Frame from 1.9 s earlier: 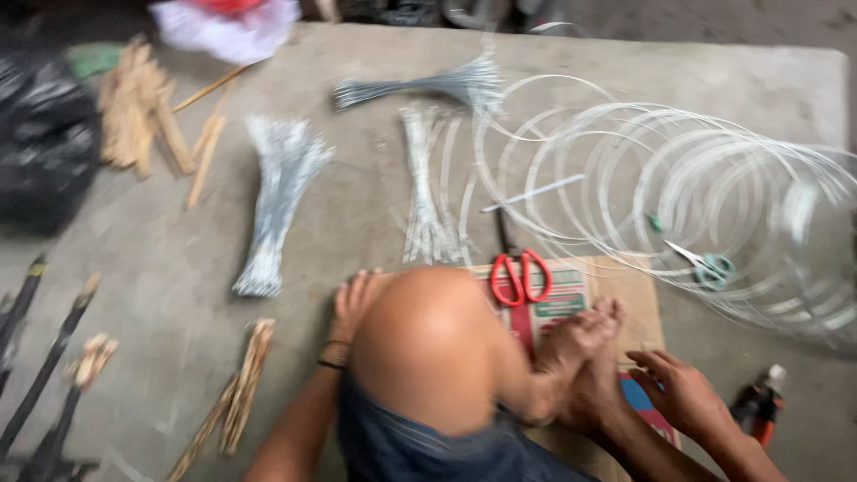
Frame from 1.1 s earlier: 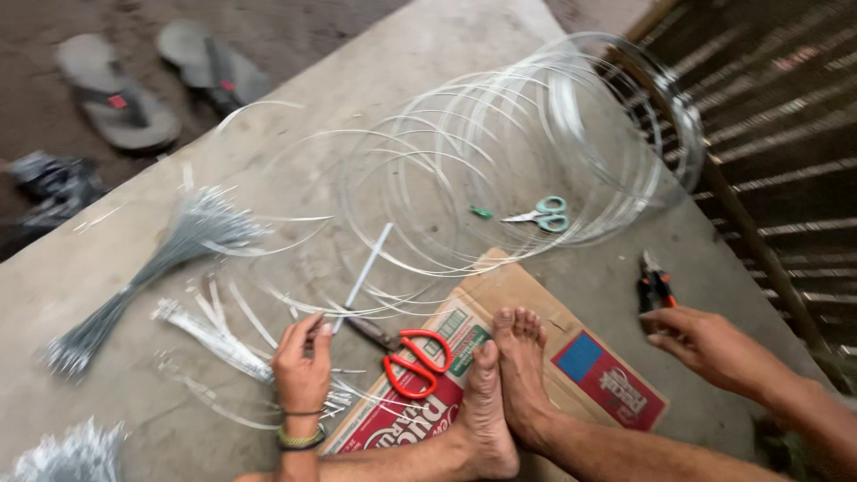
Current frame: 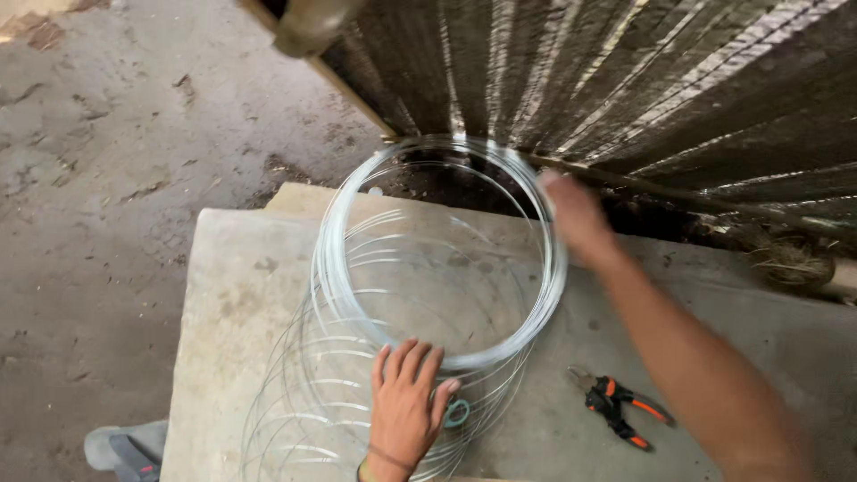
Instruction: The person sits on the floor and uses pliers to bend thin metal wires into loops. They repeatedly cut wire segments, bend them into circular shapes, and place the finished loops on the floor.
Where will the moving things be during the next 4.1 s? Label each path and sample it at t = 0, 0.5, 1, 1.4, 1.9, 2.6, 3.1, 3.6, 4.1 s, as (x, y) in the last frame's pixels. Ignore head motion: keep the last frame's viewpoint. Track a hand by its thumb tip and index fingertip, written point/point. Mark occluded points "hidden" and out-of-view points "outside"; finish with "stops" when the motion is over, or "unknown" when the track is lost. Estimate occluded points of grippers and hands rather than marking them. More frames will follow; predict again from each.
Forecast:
large coil of silver wire: (445, 254) (259, 354) (342, 300) stops
gray metal pliers: hidden hidden hidden hidden hidden hidden (394, 387) (394, 387) (362, 351)
left hand: (451, 384)/(437, 350) (412, 399)/(403, 378) (237, 396)/(189, 405) (333, 361)/(298, 358) (259, 430)/(216, 437) (249, 449)/(197, 461) (265, 455)/(213, 466) outside outside
right hand: (545, 185)/(535, 195) (475, 257)/(471, 233) (440, 190)/(416, 145) (435, 224)/(421, 183) (532, 253)/(537, 208) (517, 254)/(513, 204) (529, 266)/(526, 213) (451, 279)/(426, 273) (381, 338)/(376, 324)

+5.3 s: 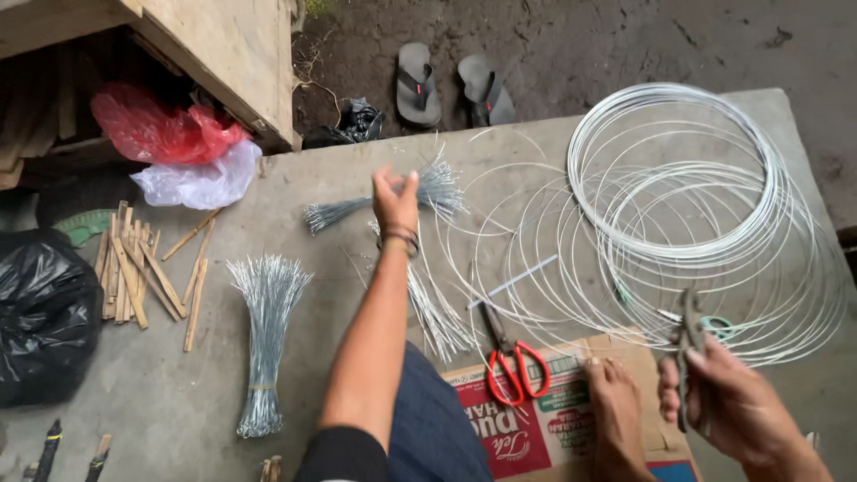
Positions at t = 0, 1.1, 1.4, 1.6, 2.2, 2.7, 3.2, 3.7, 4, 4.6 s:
gray metal pliers: (690, 345) (623, 352) (591, 357) (590, 357) (574, 364) (581, 365) (586, 365) (585, 385) (580, 399) (584, 419)
thin wire strand with looped end: hidden (504, 283) (537, 314) (536, 315) (546, 331) (553, 334) (558, 336) (589, 334) (599, 354) (611, 387)
left hand: (414, 175)/(390, 167) (489, 310)/(495, 295) (532, 339)/(542, 332) (528, 345)/(541, 326) (531, 356)/(544, 334) (536, 357)/(547, 332) (539, 356)/(551, 329) (529, 386)/(558, 358) (534, 397)/(569, 375) (541, 419)/(582, 404)
right hand: (695, 347)/(675, 336) (613, 360)/(603, 373) (582, 373)/(591, 372) (585, 376)/(592, 363) (590, 383)/(572, 347) (599, 378)/(597, 361) (599, 380)/(588, 357) (599, 389)/(569, 353) (598, 391)/(559, 357) (573, 398)/(559, 369)

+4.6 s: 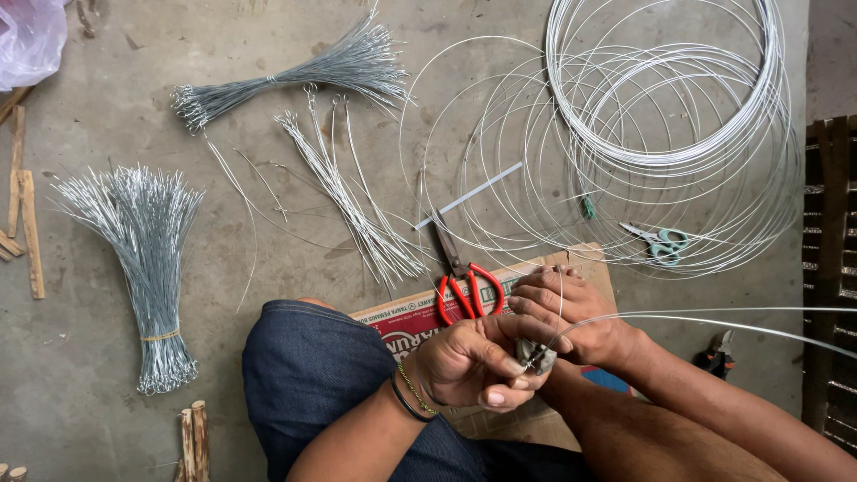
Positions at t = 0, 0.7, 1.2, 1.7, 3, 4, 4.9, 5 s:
gray metal pliers: (538, 353) (539, 358) (535, 340) (516, 311) (514, 307) (525, 298) (562, 313) (565, 308)
thin wire strand with looped end: (583, 323) (588, 327) (588, 293) (550, 262) (526, 270) (522, 259) (498, 297) (504, 284)
left hand: (510, 366)/(558, 346) (518, 373)/(561, 351) (514, 352)/(551, 320) (499, 323)/(533, 292) (500, 312)/(524, 275) (498, 295)/(516, 264) (472, 297)/(461, 271) (471, 283)/(459, 257)
right hand: (527, 332)/(515, 302) (534, 340)/(523, 312) (546, 327)/(533, 304) (530, 321)/(520, 290) (532, 328)/(526, 295) (539, 316)/(537, 289) (536, 315)/(514, 287) (536, 307)/(521, 283)

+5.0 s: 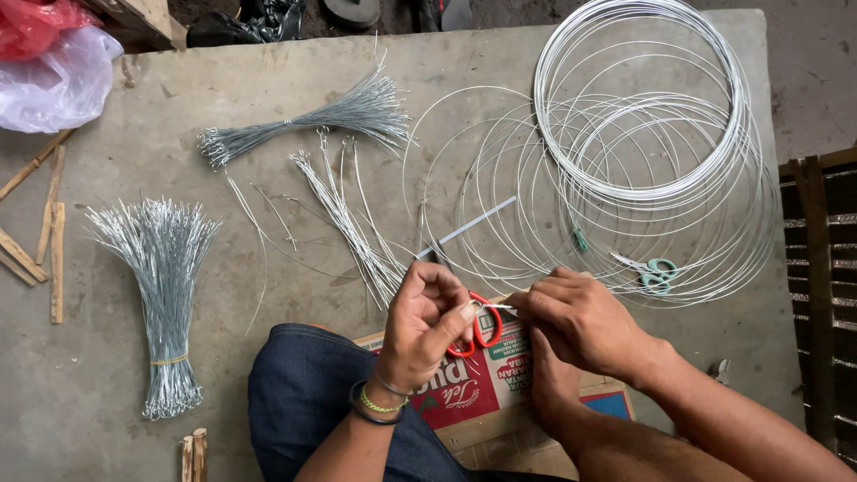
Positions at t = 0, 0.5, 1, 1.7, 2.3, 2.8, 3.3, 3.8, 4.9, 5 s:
gray metal pliers: (529, 311) (483, 314) (505, 315) (539, 307) stops
red-handled scissors: (466, 308) (466, 308) (466, 308) (466, 308) (466, 308) (467, 303) (484, 290) (519, 311) (502, 307) (488, 328)
thin wire strand with looped end: (499, 307) (474, 289) (422, 274) (466, 251) (471, 255) (445, 250) (444, 244) (455, 241) (451, 263) (438, 267)
left hand: (467, 307)/(455, 283) (451, 282)/(465, 287) (260, 248)/(273, 259) (257, 240)/(249, 238) (468, 258)/(474, 245) (444, 248)/(445, 241) (437, 244)/(438, 239) (451, 250)/(451, 246) (461, 257)/(460, 253) (441, 254)/(441, 248)
right hand: (531, 328)/(515, 305) (485, 308)/(489, 305) (513, 288)/(510, 278) (524, 262)/(511, 253) (500, 287)/(494, 260) (474, 349)/(478, 312) (496, 332)/(498, 305) (519, 339)/(512, 320) (489, 330)/(502, 318) (491, 345)/(499, 324)

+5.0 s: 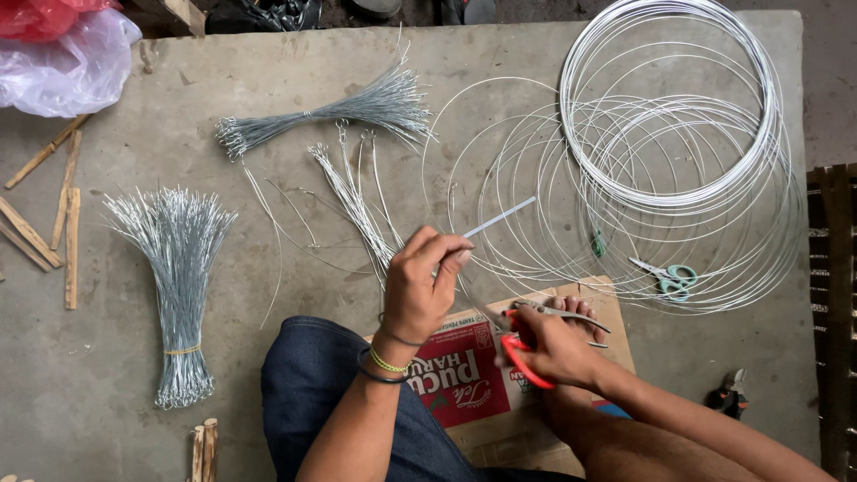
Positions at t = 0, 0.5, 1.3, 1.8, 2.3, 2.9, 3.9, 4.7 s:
red-handled scissors: (506, 335) (485, 360) (503, 337) stops
thin wire strand with looped end: (465, 268) (404, 283) (574, 217) (615, 222) (583, 257) (543, 261) (523, 246) (557, 300)
left hand: (468, 255)/(469, 249) (400, 286)/(408, 285) (445, 242)/(440, 228) (463, 173)/(461, 153) (439, 233)/(432, 208) (510, 275)/(503, 241) (506, 250)/(490, 248) (528, 270)/(526, 255)
right hand: (507, 353)/(516, 332) (531, 401)/(513, 375) (580, 214)/(574, 192) (631, 237)/(620, 218) (602, 276)/(593, 246) (569, 288)/(551, 255) (528, 263)/(527, 244) (546, 272)/(537, 281)

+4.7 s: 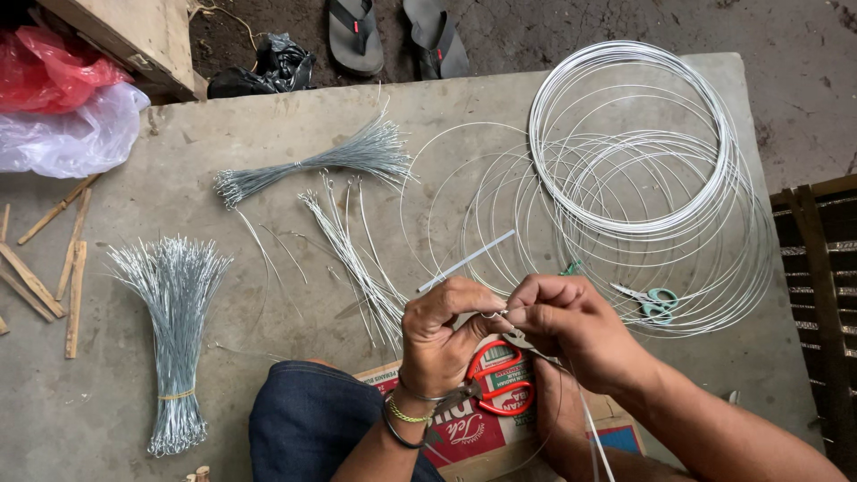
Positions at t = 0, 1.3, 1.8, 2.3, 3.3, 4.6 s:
thin wire strand with looped end: (533, 340) (496, 306) (527, 343) (505, 299) (499, 304) (505, 326)
left hand: (502, 314)/(497, 300) (483, 293)/(487, 298) (495, 316)/(500, 304) (488, 299)/(488, 301) (484, 301)/(487, 306) (503, 337)/(491, 317)
right hand: (522, 313)/(515, 322) (508, 320)/(504, 312) (526, 319)/(522, 327) (507, 318)/(505, 301) (500, 325)/(503, 314) (517, 320)/(519, 329)

